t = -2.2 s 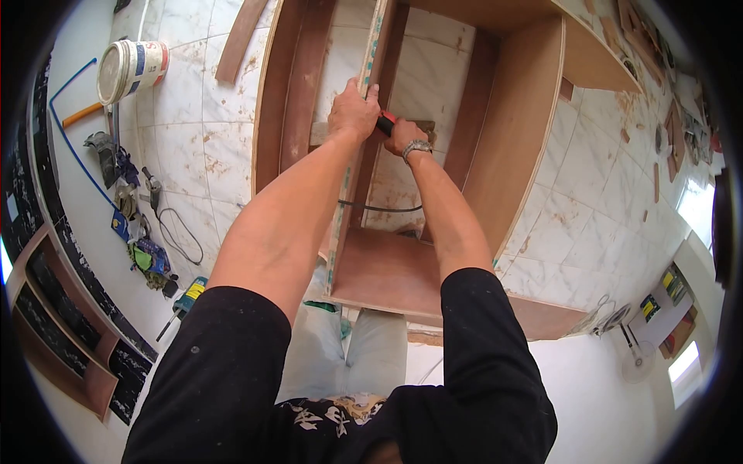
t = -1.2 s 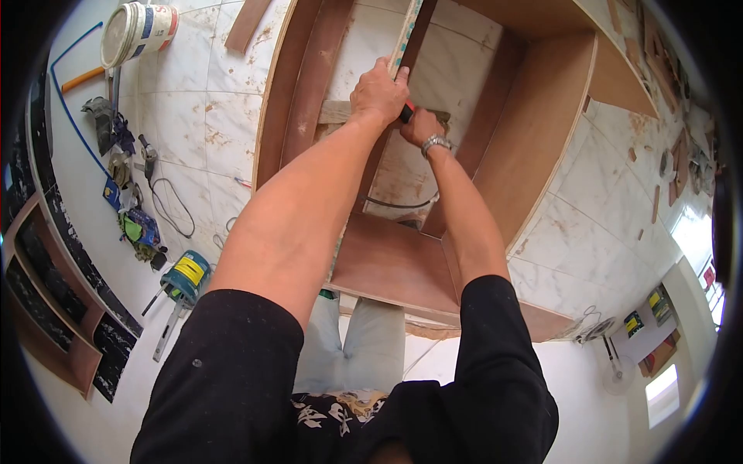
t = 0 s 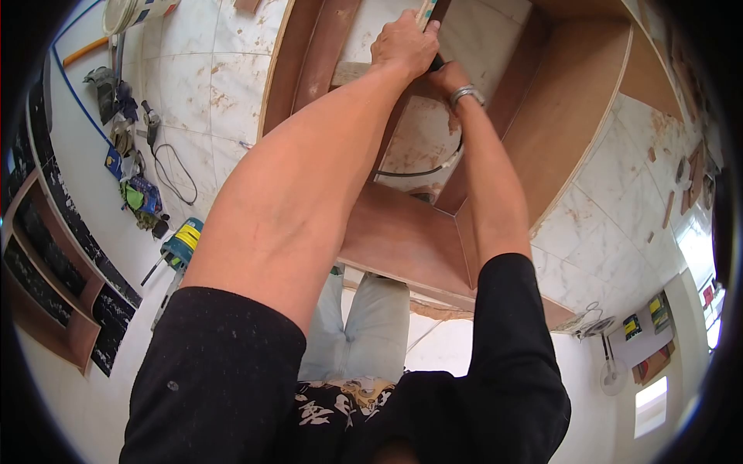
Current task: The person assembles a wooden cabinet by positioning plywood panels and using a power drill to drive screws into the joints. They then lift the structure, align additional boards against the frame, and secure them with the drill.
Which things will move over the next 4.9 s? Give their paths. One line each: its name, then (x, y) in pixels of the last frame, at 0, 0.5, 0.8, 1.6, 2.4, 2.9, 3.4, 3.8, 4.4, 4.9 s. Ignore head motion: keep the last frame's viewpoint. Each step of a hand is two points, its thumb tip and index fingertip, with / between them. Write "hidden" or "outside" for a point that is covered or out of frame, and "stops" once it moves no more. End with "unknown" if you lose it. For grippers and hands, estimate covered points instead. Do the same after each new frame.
red and black corded power drill: (437, 63) (432, 76) (443, 56) (458, 72) (438, 379) outside (298, 458) (302, 448) (212, 233) (201, 268)
left hand: (437, 25)/(413, 19) (434, 23)/(410, 24) (434, 22)/(410, 23) (447, 25)/(424, 24) (244, 292)/(243, 287) (285, 355)/(292, 353) (272, 355)/(273, 350) (243, 359)/(244, 355) (164, 283)/(163, 274) (74, 131)/(81, 120)
right hand: (427, 74)/(436, 78) (422, 88)/(427, 97) (433, 67)/(438, 74) (449, 81)/(452, 86) (418, 394)/(421, 369) outside (320, 449)/(311, 438) (303, 432)/(304, 421) (220, 269)/(224, 263) (207, 323)/(226, 298)

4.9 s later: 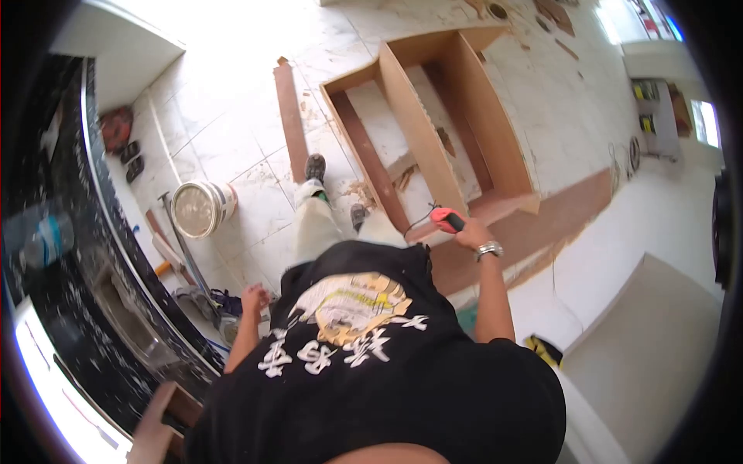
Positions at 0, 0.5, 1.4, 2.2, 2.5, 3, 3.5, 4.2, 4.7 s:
red and black corded power drill: (447, 220) (470, 316) hidden hidden (473, 238) (477, 85) (463, 106) (448, 89) (448, 96)
plywood cabinet frame: (432, 137) (432, 137) (432, 137) (430, 119) (433, 119) (428, 145) (430, 131) stops
left hand: (260, 287)/(259, 280) (233, 131)/(237, 128) (370, 157)/(349, 161) (364, 149)/(358, 151) (362, 152)/(356, 152) (357, 147)/(350, 147) (420, 71)/(415, 70) (430, 82)/(419, 78) (431, 32)/(427, 35)
right hand: (463, 234)/(460, 226) (465, 337)/(463, 338) (469, 310)/(468, 314) (453, 277)/(458, 280) (472, 251)/(478, 255) (488, 94)/(486, 84) (473, 118)/(473, 108) (456, 100)/(455, 92) (452, 105)/(453, 98)

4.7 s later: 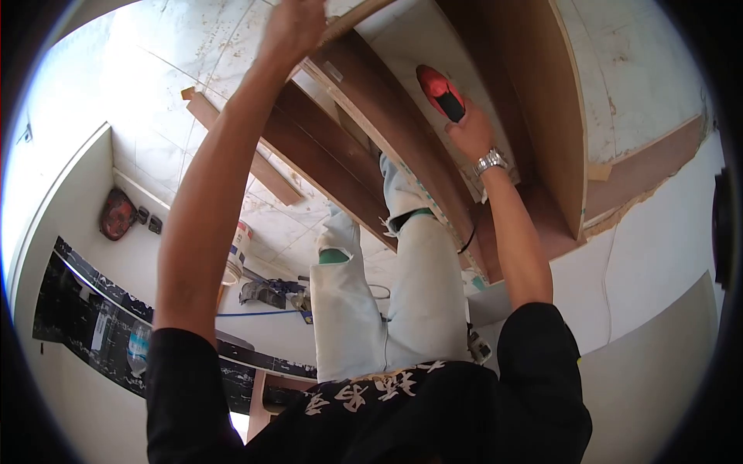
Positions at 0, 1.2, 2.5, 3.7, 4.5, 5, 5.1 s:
red and black corded power drill: (441, 94) (382, 74) (366, 55) (365, 42) (387, 44) (376, 40) (394, 43)
left hand: outside (344, 4)/(344, 17) (342, 1)/(343, 9) stops
right hand: (451, 124)/(454, 95) (399, 100)/(397, 72) (381, 68)/(381, 67) (368, 46)/(375, 45) (385, 56)/(399, 65) (374, 52)/(388, 57) (394, 58)/(400, 65)

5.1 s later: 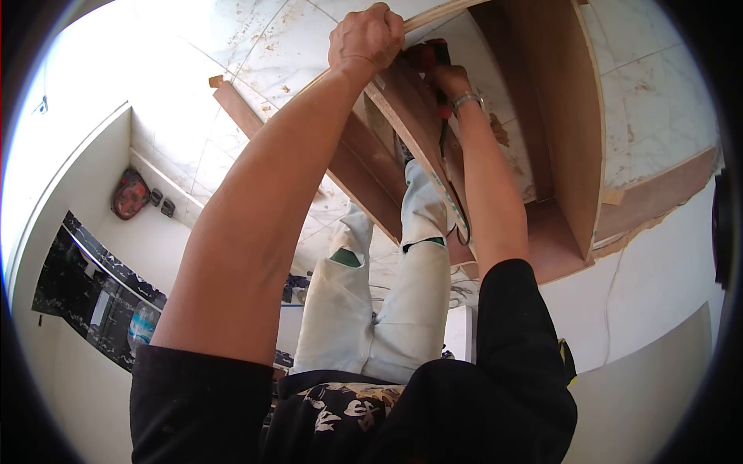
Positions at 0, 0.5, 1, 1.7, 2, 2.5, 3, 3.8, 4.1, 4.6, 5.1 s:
red and black corded power drill: (430, 56) (432, 76) (424, 77) (425, 74) (487, 115) (400, 356) (305, 343) (341, 224) (352, 203) (329, 184) hidden
plywood cabinet frame: (470, 133) (470, 133) (470, 133) (470, 133) (470, 133) (470, 133) (470, 133) (470, 133) (470, 133) (419, 120) (431, 125)
thick rough timber batten: (377, 116) (377, 116) (377, 116) (377, 116) (377, 116) (377, 116) (377, 116) (377, 116) (377, 116) (377, 116) (414, 104)
left hand: (389, 17)/(388, 22) (390, 15)/(387, 23) (390, 15)/(385, 24) (397, 16)/(391, 25) (397, 15)/(392, 24) (408, 44)/(409, 23) (414, 45)/(411, 24) (422, 7)/outside (339, 58)/(333, 50) (316, 95)/(319, 85) (313, 106)/(316, 92)
right hand: (429, 71)/(433, 78) (439, 98)/(441, 93) (429, 102)/(432, 90) (427, 94)/(432, 85) (481, 155)/(496, 130) (411, 362)/(454, 357) (291, 353)/(318, 346) (322, 215)/(339, 226) (332, 193)/(347, 205) (361, 215)/(367, 220) (360, 115)/(380, 116)

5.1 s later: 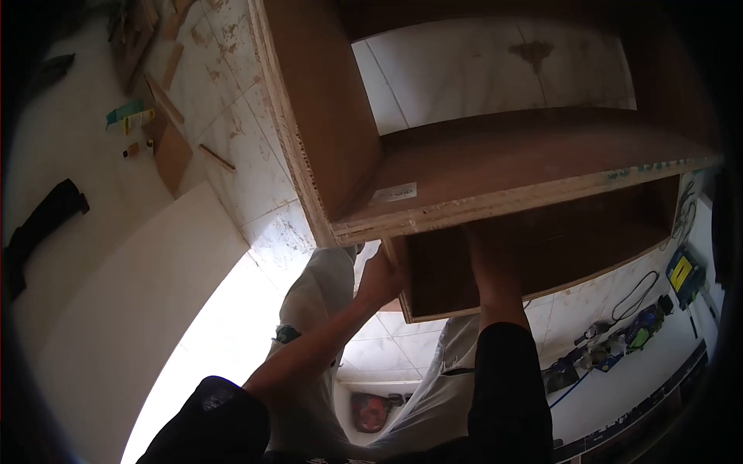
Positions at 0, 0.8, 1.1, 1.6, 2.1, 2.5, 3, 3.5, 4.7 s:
red and black corded power drill: hidden hidden hidden hidden (517, 258) (532, 295) hidden hidden hidden
plywood cabinet frame: (493, 139) (502, 137) (495, 140) (447, 132) (534, 108) stops
thick rough timber batten: (450, 135) (466, 85) (444, 82) (447, 48) stops
left hand: (403, 263)/(394, 248) (413, 276)/(396, 264) (408, 277)/(396, 258) (396, 255)/(387, 243) (402, 252)/(393, 242) (211, 122)/(219, 115) outside outside outside
right hand: (458, 207)/(470, 185) (455, 218)/(468, 199) (455, 213)/(468, 195) (543, 261)/(548, 249) (498, 264)/(516, 267) (529, 322)/(549, 300) unknown

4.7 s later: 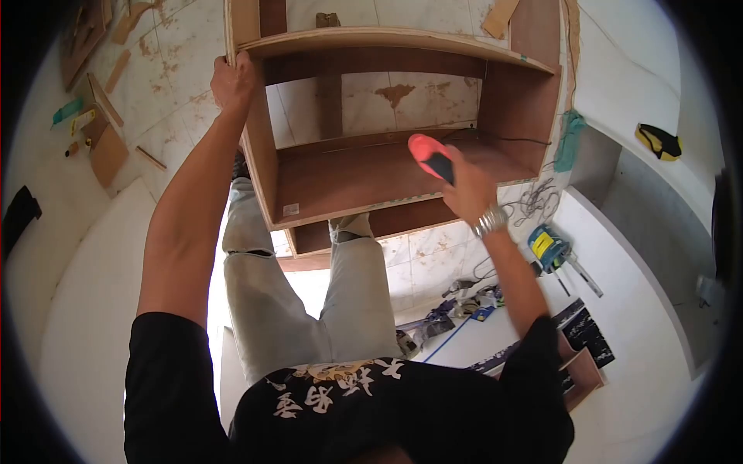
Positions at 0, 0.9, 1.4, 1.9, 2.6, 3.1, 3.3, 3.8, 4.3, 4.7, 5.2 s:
red and black corded power drill: (432, 158) (293, 97) (286, 93) (286, 91) (283, 79) (273, 74) (275, 73) (280, 75) (286, 75) (276, 73) (282, 86)
left hand: (244, 52)/(228, 61) (241, 7)/(231, 19) (234, 5)/(227, 18) (232, 4)/(226, 17) (245, 15)/(230, 23) (242, 17)/(230, 21) (242, 18)/(230, 20) (242, 16)/(229, 18) stops
right hand: (450, 183)/(452, 156) (314, 123)/(308, 88) (302, 117)/(298, 83) (299, 114)/(298, 82) (288, 96)/(294, 72) (281, 91)/(275, 67) (281, 88)/(277, 65) (281, 90)/(279, 73) (290, 86)/(288, 68) (288, 82)/(284, 63) (291, 104)/(292, 80)

